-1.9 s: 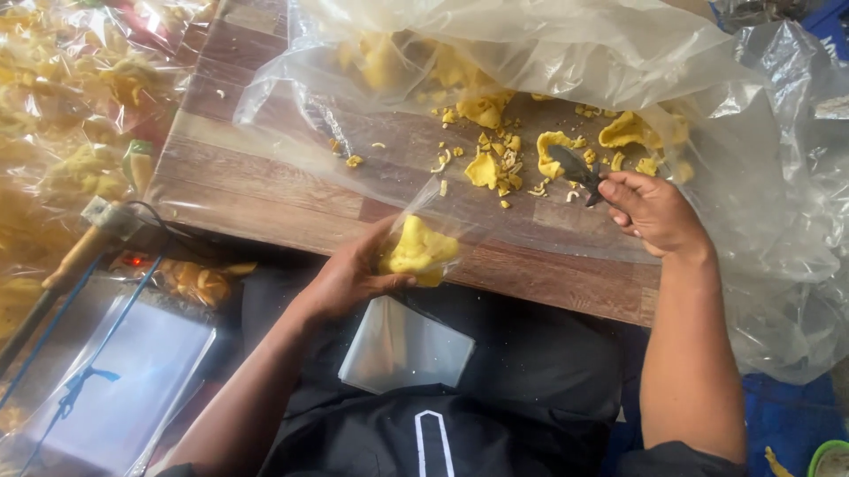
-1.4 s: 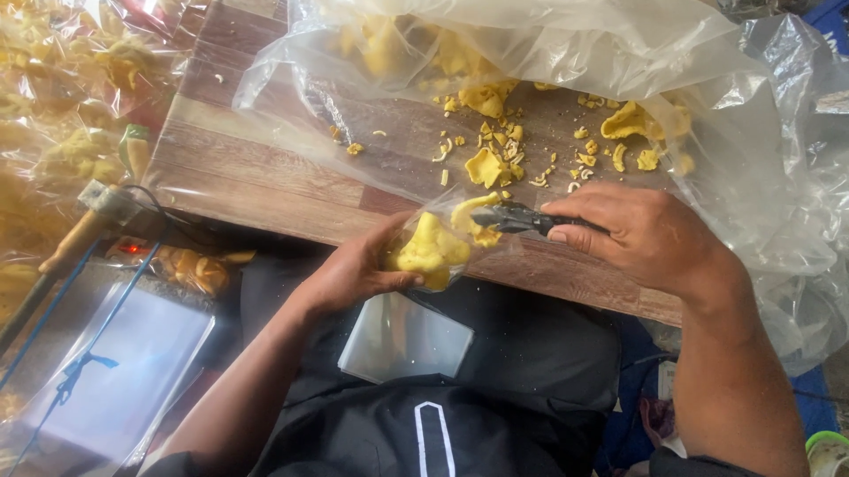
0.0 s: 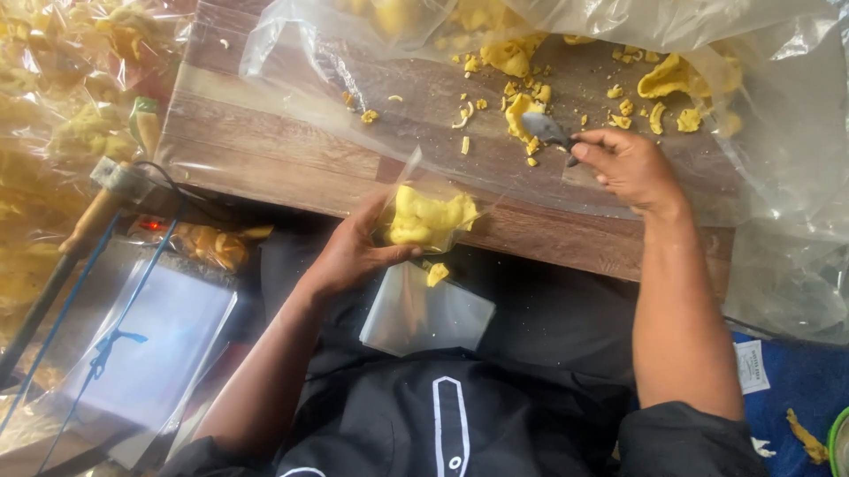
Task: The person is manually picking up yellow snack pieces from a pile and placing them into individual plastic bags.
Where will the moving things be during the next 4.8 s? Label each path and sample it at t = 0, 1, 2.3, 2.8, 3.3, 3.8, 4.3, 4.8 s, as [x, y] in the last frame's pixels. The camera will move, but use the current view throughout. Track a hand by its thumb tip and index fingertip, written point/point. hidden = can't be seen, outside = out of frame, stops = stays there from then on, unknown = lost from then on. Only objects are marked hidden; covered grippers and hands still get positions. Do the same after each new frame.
metal tongs: [550, 133] [572, 174] [550, 186] stops
small clear plastic bag: [431, 215] [459, 216] [399, 229] [428, 253] [397, 244] [393, 252] [416, 253] [422, 261]
curled yellow cracker: [521, 117] [487, 197] [406, 227] hidden hidden hidden hidden hidden
small yellow cracker fragment: [436, 274] [436, 274] [436, 274] [436, 274] [436, 274] [457, 259] hidden hidden
small yellow cracker piece: hidden hidden [511, 198] [449, 262] [418, 246] [416, 255] [440, 259] hidden
left hand: [426, 254]/[412, 184] [435, 263]/[442, 188] [392, 272]/[370, 211] [410, 284]/[398, 218] [384, 285]/[364, 217] [381, 292]/[367, 225] [403, 293]/[383, 222] [422, 285]/[405, 209]
right hand: [581, 152]/[579, 138] [608, 220]/[602, 158] [520, 210]/[523, 198] [448, 246]/[452, 202] [484, 246]/[478, 247] [466, 260]/[468, 248] [510, 234]/[511, 196] [435, 247]/[440, 226]

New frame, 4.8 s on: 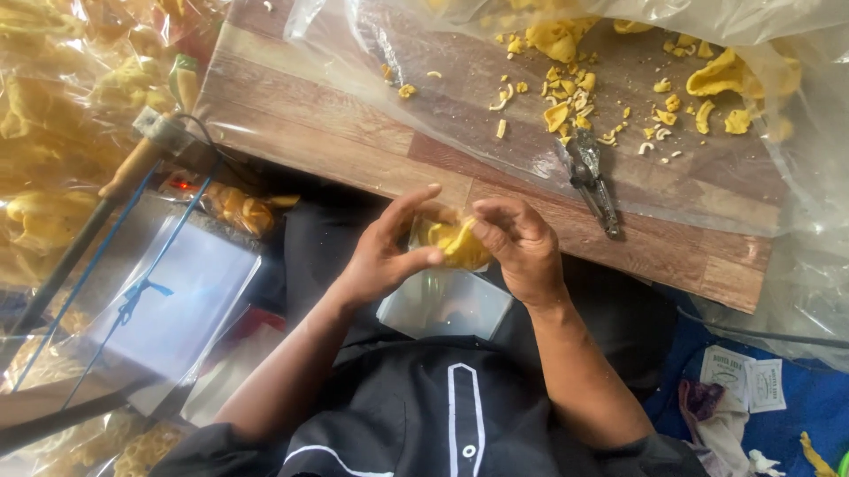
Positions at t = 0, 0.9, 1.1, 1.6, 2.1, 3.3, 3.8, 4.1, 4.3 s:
small clear plastic bag: [454, 241] [446, 252] [436, 253] [404, 247] [272, 270] [93, 318] [83, 321] stops
left hand: [453, 266]/[441, 186] [405, 213]/[406, 197] [392, 207]/[413, 196] [339, 215]/[345, 207] [195, 275]/[204, 264] outside outside stops
right hand: [468, 228]/[474, 208] [489, 215]/[491, 215] [483, 215]/[485, 218] [458, 214]/[477, 214] [322, 226]/[296, 216] [48, 234]/[75, 218] stops

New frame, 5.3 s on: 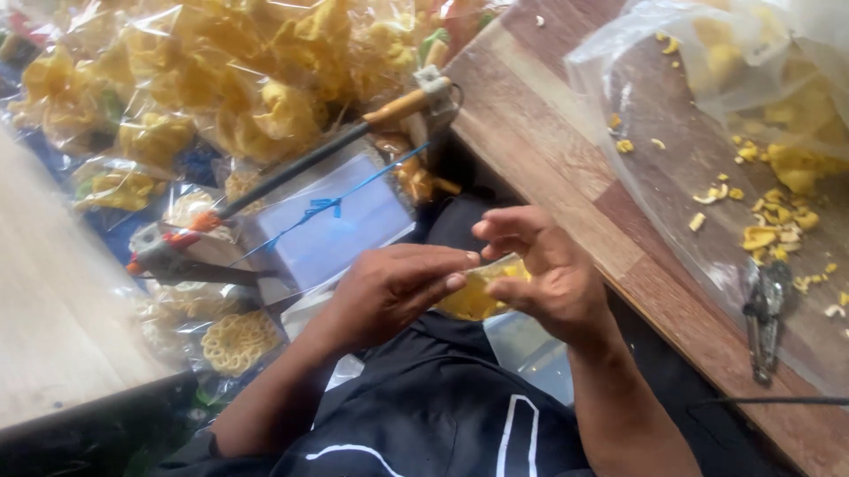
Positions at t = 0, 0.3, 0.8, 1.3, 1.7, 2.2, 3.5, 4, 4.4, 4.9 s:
metal tongs: [765, 318] [765, 318] [764, 318] outside [824, 338] [763, 298] outside outside [828, 298] [791, 285]
small clear plastic bag: [478, 288] [559, 317] hidden hidden hidden hidden hidden hidden hidden hidden
small clear plastic bag: hidden hidden hidden [577, 381] [576, 383] [568, 376] [611, 381] [652, 295] [649, 291] [663, 280]
large yellow cracker: hidden hidden outside outside outside outside outside [843, 257] [804, 273] [792, 267]
left hand: [458, 283]/[475, 260] [521, 303]/[533, 279] [579, 306]/[585, 284] [582, 375]/[599, 355] [598, 376]/[606, 353] [609, 372]/[606, 353] [603, 373]/[606, 374] [690, 284]/[674, 289] [662, 270]/[660, 264] [667, 271]/[651, 269]
right hand: [479, 299]/[490, 215] [589, 269]/[566, 270] [763, 353]/[812, 338] outside outside [738, 341]/[818, 315] outside outside outside outside/[848, 332]

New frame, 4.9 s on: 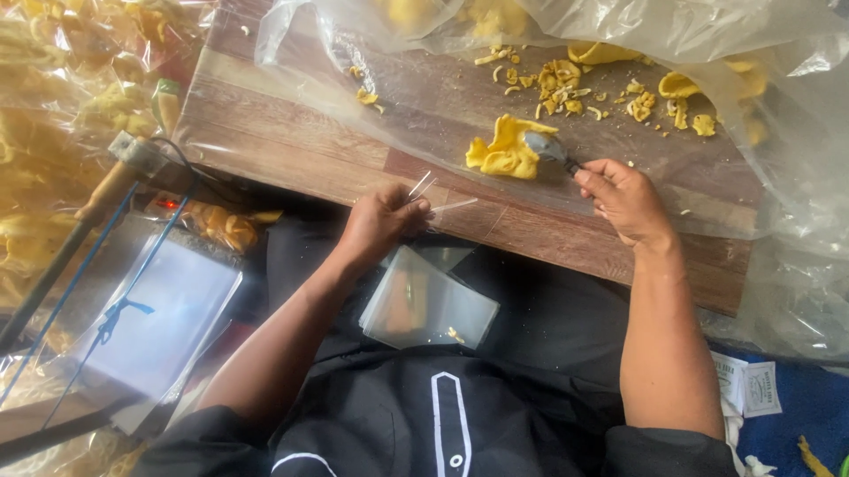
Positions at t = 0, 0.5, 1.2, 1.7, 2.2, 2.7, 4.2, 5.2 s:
metal tongs: [550, 150] [593, 131] [581, 179] [531, 188] [515, 223] [555, 188] [527, 140] [515, 189]
small clear plastic bag: [435, 212] [445, 206] [449, 208] [454, 227] [457, 232] [446, 229] [404, 247] [424, 240]
large yellow cracker: [512, 148] [549, 117] [528, 180] [480, 180] [466, 209] [446, 225] [401, 252] [423, 238]
small curved yellow cracker piece: [476, 154] [476, 154] [476, 154] [476, 154] [476, 154] [476, 154] [476, 154] [472, 185]
left hand: [432, 204]/[428, 207] [440, 203]/[426, 197] [458, 213]/[448, 208] [469, 226]/[457, 187] [467, 230]/[455, 184] [442, 223]/[441, 196] [375, 250]/[401, 233] [418, 277]/[417, 215]
right hand: [578, 173]/[578, 171] [617, 160]/[616, 160] [609, 211]/[609, 192] [553, 211]/[553, 192] [530, 239]/[529, 217] [580, 230]/[580, 199] [558, 171]/[552, 177] [559, 200]/[547, 194]

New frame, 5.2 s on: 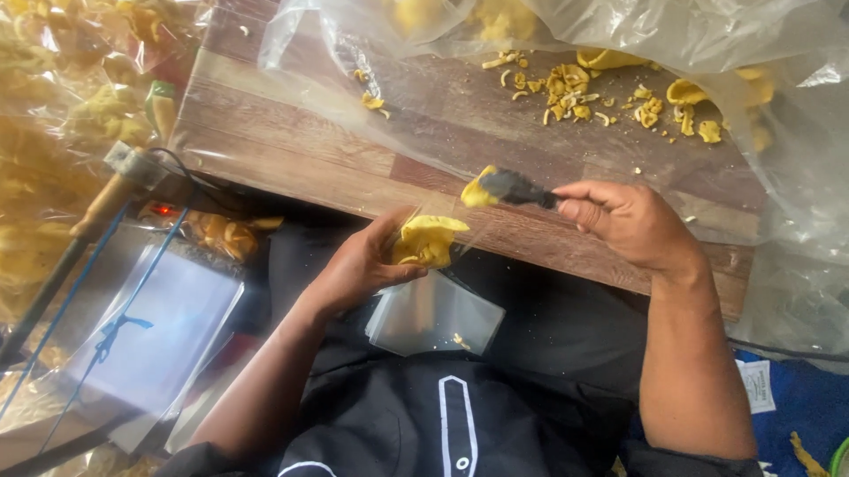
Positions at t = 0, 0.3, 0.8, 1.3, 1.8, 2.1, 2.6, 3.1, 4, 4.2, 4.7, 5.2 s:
metal tongs: [520, 191] [512, 217] [508, 251] [712, 107] [586, 113] [617, 115] [815, 90] [750, 94] [716, 77] [746, 79] [706, 79] [631, 168]
small clear plastic bag: [427, 242] [442, 250] [445, 257] [421, 248] [428, 250] [414, 245] [409, 249] [420, 247] [410, 242] [411, 245] [408, 238] [427, 227]
large yellow cracker: [427, 241] [437, 254] [437, 264] [418, 256] [426, 258] [411, 253] [406, 258] [417, 255] [408, 251] [408, 253] [406, 247] [419, 235]
small curved yellow cracker piece: [478, 188] [467, 215] [461, 241] [430, 231] [444, 231] [426, 225] [418, 230] [434, 227] [421, 221] [421, 225] [418, 218] [435, 209]
large folded yellow cracker: [687, 90] [687, 90] [687, 90] [687, 90] [602, 83] [573, 121] [535, 141] stops
long yellow cracker: hidden hidden hidden hidden hidden hidden [751, 94] [712, 80] [684, 89] [674, 118] stops
curled yellow cracker: hidden hidden hidden hidden hidden hidden hidden hidden hidden [683, 76] [669, 75] [565, 151]
left hand: [422, 280]/[420, 217] [431, 292]/[432, 222] [433, 298]/[437, 220] [412, 292]/[409, 221] [425, 294]/[418, 226] [413, 290]/[402, 226] [402, 293]/[397, 231] [411, 290]/[412, 227] [403, 287]/[402, 222] [403, 291]/[403, 225] [403, 283]/[399, 218] [418, 264]/[415, 197]
right hand: [564, 202]/[552, 196] [541, 231]/[538, 211] [541, 274]/[542, 227] [709, 123]/[720, 136] [591, 138]/[597, 135] [655, 149]/[649, 148] [813, 100]/[832, 118] [771, 118]/[756, 135] [736, 94]/[735, 128] [765, 94]/[763, 115] [724, 100]/[731, 100] [662, 194]/[670, 162]

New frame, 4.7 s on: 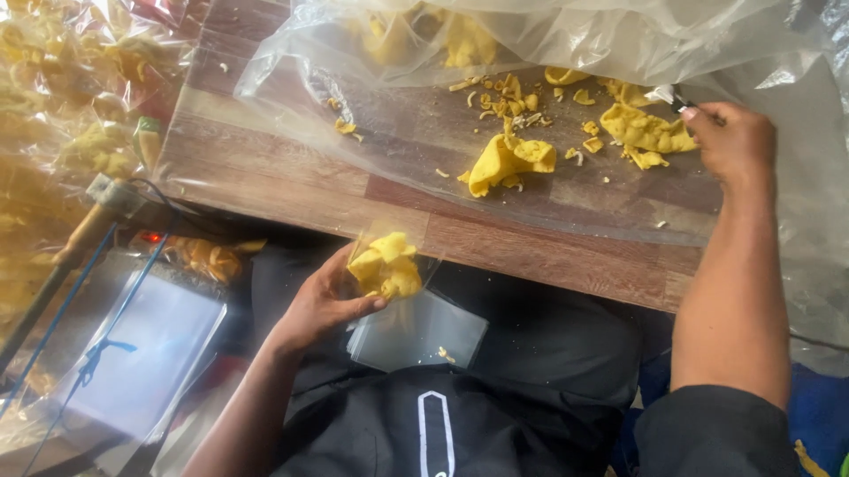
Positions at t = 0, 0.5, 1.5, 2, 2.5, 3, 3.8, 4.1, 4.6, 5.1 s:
metal tongs: [670, 97] [600, 187] [464, 263] [443, 267] [499, 212] [499, 222] stops
small clear plastic bag: [387, 264] [406, 252] [417, 262] [394, 269] [380, 277] [386, 292] [372, 291] [377, 301] [350, 294] [300, 292]
large yellow cracker: [386, 273] [398, 261] hidden hidden hidden hidden hidden hidden hidden hidden
small curved yellow cracker piece: [391, 246] [413, 234] hidden hidden hidden hidden hidden hidden hidden hidden
curled yellow cracker: [637, 94] [538, 172] [422, 243] [399, 254] [392, 249] hidden hidden hidden hidden hidden
left hand: [383, 310]/[379, 244] [398, 290]/[394, 223] [404, 295]/[402, 226] [391, 264]/[394, 233] [355, 242]/[367, 236] [382, 259]/[387, 251] [343, 252]/[353, 244] [340, 258]/[352, 245] [307, 253]/[314, 247] [247, 263]/[256, 253]
right hand: [689, 116]/[697, 116] [631, 211]/[637, 180] [501, 272]/[497, 237] [487, 290]/[481, 251] [498, 230]/[517, 194] [406, 247]/[404, 250] [534, 398]/[545, 381] [425, 293]/[430, 264] [396, 236]/[384, 232] [315, 254]/[325, 238]

